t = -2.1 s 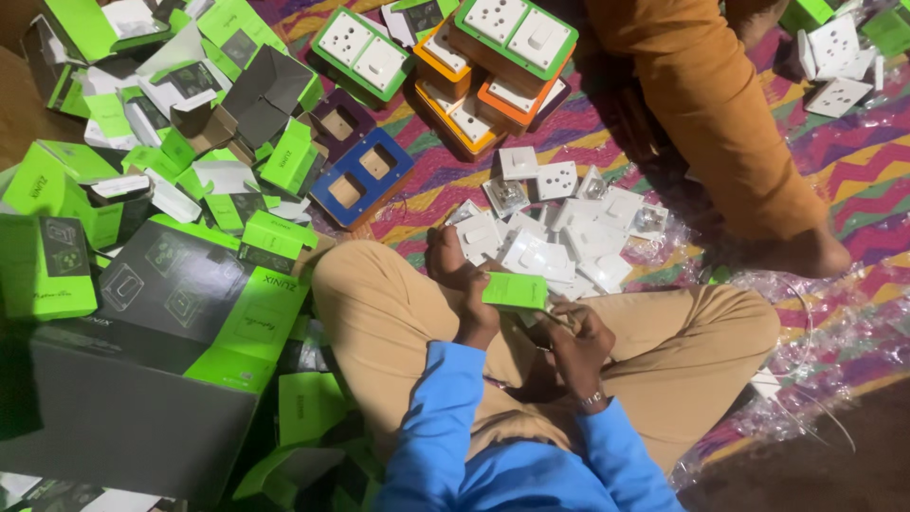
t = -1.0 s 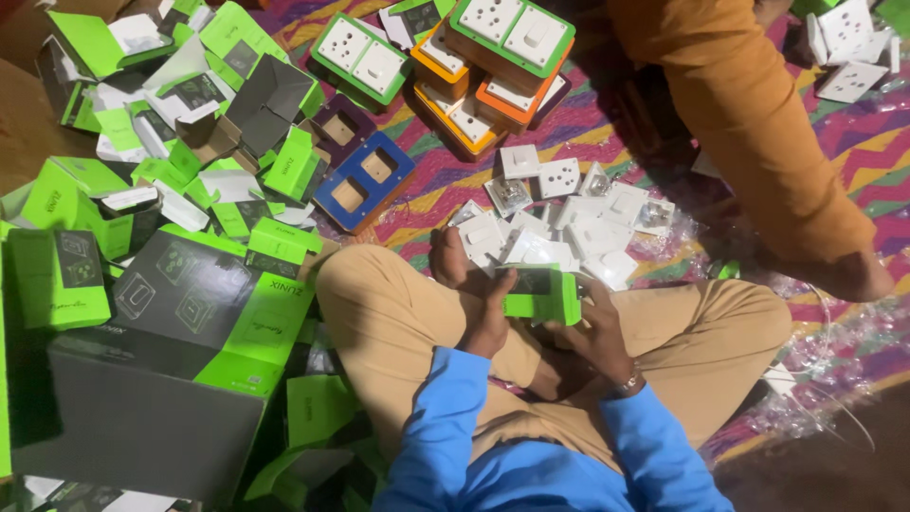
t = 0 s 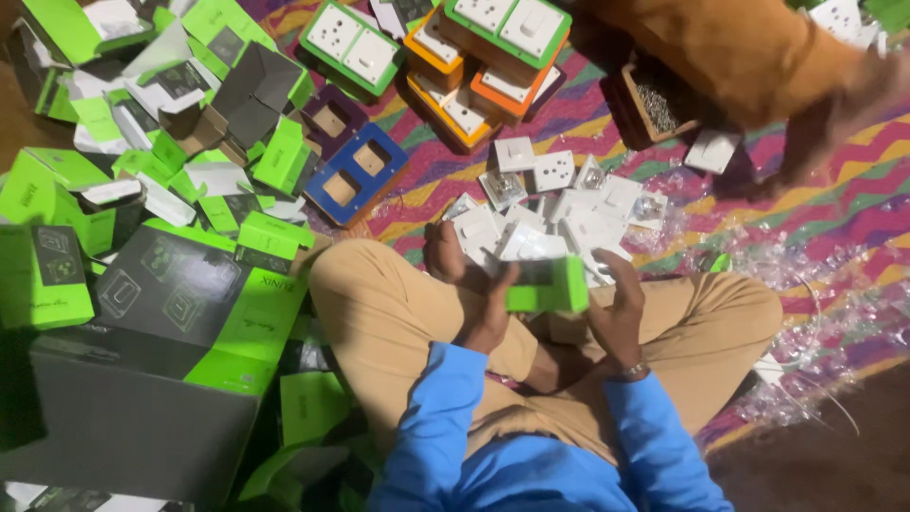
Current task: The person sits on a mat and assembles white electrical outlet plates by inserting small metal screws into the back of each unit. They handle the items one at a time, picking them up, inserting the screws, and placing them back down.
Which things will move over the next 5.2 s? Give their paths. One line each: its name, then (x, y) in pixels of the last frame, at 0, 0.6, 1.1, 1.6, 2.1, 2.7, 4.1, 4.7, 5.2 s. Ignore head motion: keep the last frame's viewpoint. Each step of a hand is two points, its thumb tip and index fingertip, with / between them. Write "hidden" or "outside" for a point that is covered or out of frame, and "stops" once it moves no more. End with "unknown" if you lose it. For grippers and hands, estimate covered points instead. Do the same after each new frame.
small green switch carton: (546, 286) (594, 325) (648, 260) hidden hidden hidden hidden hidden hidden
left hand: (515, 259)/(531, 256) (561, 267)/(538, 254) (660, 269)/(638, 219) (470, 404)/(421, 343) (519, 312)/(501, 261) (555, 351)/(551, 268) (422, 438)/(371, 404) (438, 467)/(399, 431) (489, 475)/(449, 452)
right hand: (582, 287)/(595, 263) (609, 271)/(612, 237) (684, 259)/(675, 261) (671, 256)/(665, 259) (629, 268)/(621, 265) (591, 302)/(612, 263) unknown

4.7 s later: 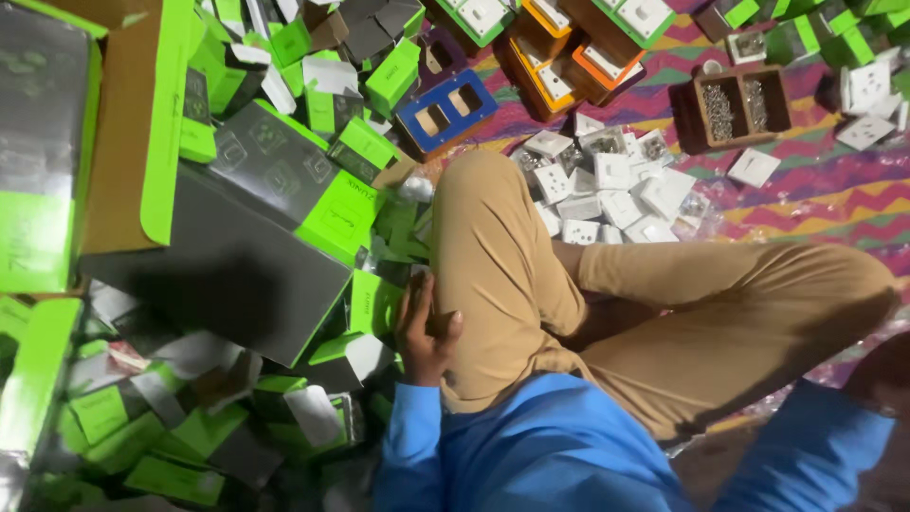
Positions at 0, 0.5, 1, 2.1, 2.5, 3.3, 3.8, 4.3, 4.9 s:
blue two-slot wooden switch box: (446, 111) (446, 111) (446, 111) (463, 88) (498, 116) (631, 50) (710, 12) stops
purple wooden switch box: (439, 54) (439, 54) (439, 54) (439, 54) (439, 54) (439, 54) (471, 44) (600, 106) (796, 28)
empty green and black carton: (394, 74) (394, 74) (394, 74) (394, 74) (394, 74) (394, 74) (394, 74) (508, 71) (423, 170)
left hand: (457, 312)/(426, 275) (513, 310)/(483, 280) (520, 288)/(496, 255) (467, 106)/(415, 104) (484, 131)/(442, 120) (524, 113)/(526, 93) (466, 84)/(451, 16) (592, 116)/(619, 68) (449, 188)/(423, 156)
right hand: (859, 293)/(874, 274) (844, 285)/(870, 263) (787, 260)/(841, 219) (480, 51)/(482, 72) (547, 109)/(543, 96) unknown

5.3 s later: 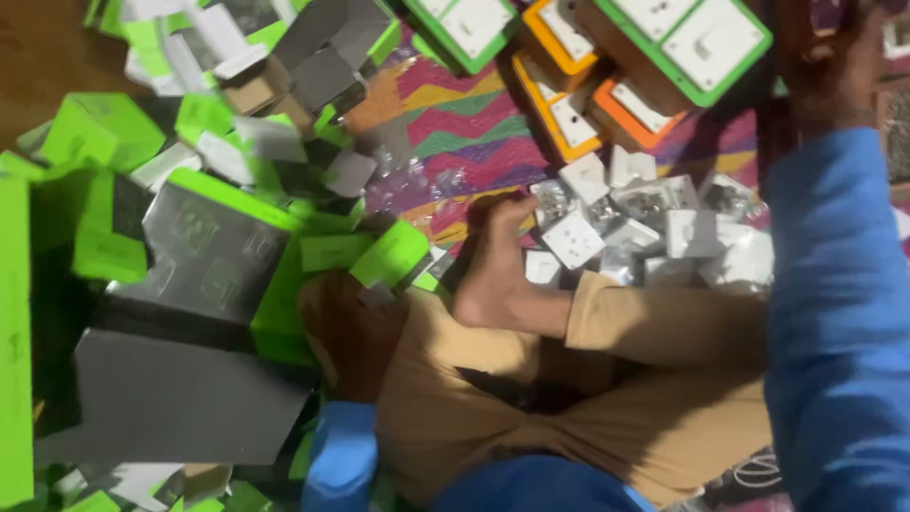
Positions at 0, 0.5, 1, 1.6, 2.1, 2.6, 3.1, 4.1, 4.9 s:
purple wooden switch box: (822, 21) (815, 40) (815, 40) hidden hidden hidden hidden hidden hidden
empty green and black carton: (391, 256) (386, 298) (291, 412) (260, 423) outside hidden hidden hidden hidden
left hand: (396, 304)/(364, 293) (382, 336)/(365, 351) (296, 459)/(299, 452) (231, 492)/(217, 473) (373, 386)/(319, 360) outside (329, 429)/(297, 420) (512, 445)/(488, 388) (423, 498)/(415, 476)
right hand: outside (880, 147)/(889, 119) outside outside (586, 360)/(609, 320) (489, 287)/(490, 248) (461, 266)/(450, 225) (577, 373)/(583, 341) (606, 478)/(611, 467)

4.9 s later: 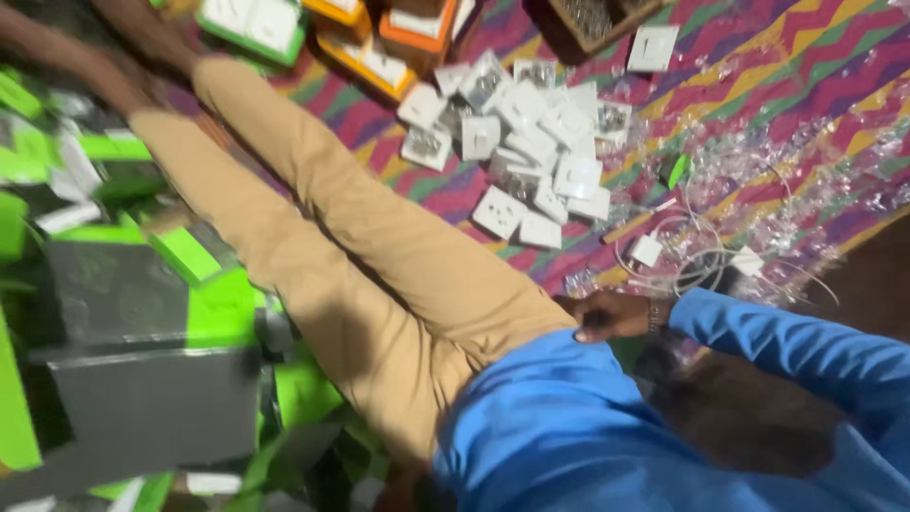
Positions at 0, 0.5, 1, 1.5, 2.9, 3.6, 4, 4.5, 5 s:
white switch plate: hidden hidden hidden (506, 243) (480, 265) stops
left hand: (436, 465)/(421, 449) (380, 435)/(366, 418) (398, 421)/(382, 405) (492, 241)/(481, 218) (451, 245)/(467, 223) stops
right hand: (574, 337)/(579, 332) (560, 298)/(567, 298) (549, 260)/(554, 232) (555, 213)/(539, 209) (496, 225)/(512, 199) (493, 224)/(511, 198) (493, 225)/(510, 198) (494, 226)/(510, 199) (520, 218)/(559, 185)

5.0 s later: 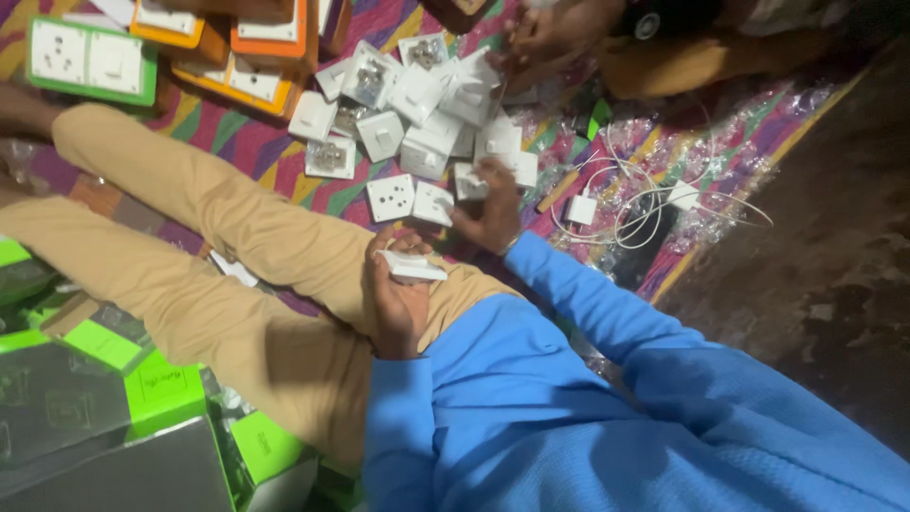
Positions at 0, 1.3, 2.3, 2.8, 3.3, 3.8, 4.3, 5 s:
white switch plate: (412, 266) (418, 215) (404, 212) (420, 207) (436, 212) (438, 213) (438, 215) (420, 207)
small screwdriver: (557, 191) (439, 167) (460, 211) (448, 188) (472, 180) (464, 172) (468, 170) hidden
left hand: (374, 256)/(390, 227) (377, 213)/(388, 197) (397, 200)/(379, 206) (414, 197)/(397, 202) (415, 202)/(429, 214) (414, 203)/(428, 212) (400, 211)/(422, 204) (421, 219)/(407, 190)
right hand: (447, 205)/(475, 161) (446, 188)/(423, 157) (471, 225)/(453, 207) (451, 200)/(453, 190) (471, 200)/(477, 197) (462, 200)/(467, 201) (455, 196)/(457, 200) (449, 166)/(446, 168)

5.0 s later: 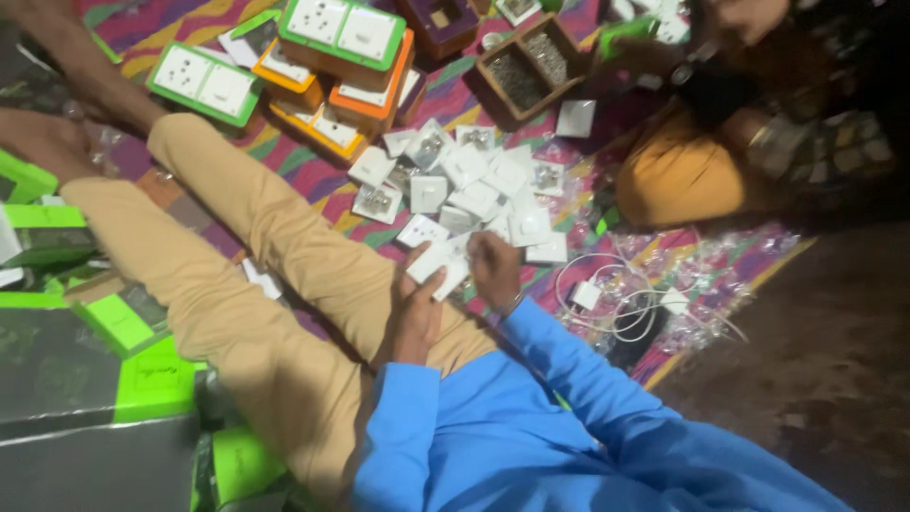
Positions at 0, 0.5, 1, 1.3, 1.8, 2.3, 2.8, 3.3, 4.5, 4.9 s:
white switch plate: (442, 265) (453, 271) (454, 284) (477, 321) (457, 257) (456, 274) (461, 275) (470, 278) (467, 286) (470, 290)
small screwdriver: hidden hidden (488, 259) (494, 259) (503, 260) (484, 266) (483, 262) (492, 275) stops
left hand: (443, 275)/(434, 248) (453, 270)/(434, 246) (432, 263)/(442, 255) (469, 277)/(472, 277) (446, 261)/(435, 250) (452, 269)/(442, 254) (482, 282)/(450, 258) (485, 290)/(463, 258) (479, 295)/(468, 274) (478, 296)/(478, 278)
right hand: (476, 234)/(472, 236) (466, 265)/(466, 259) (469, 253)/(470, 260) (477, 205)/(475, 217) (499, 263)/(501, 239) (489, 270)/(483, 258) (491, 271)/(487, 262) (497, 283)/(494, 264) (490, 282)/(485, 272) (501, 284)/(498, 278)

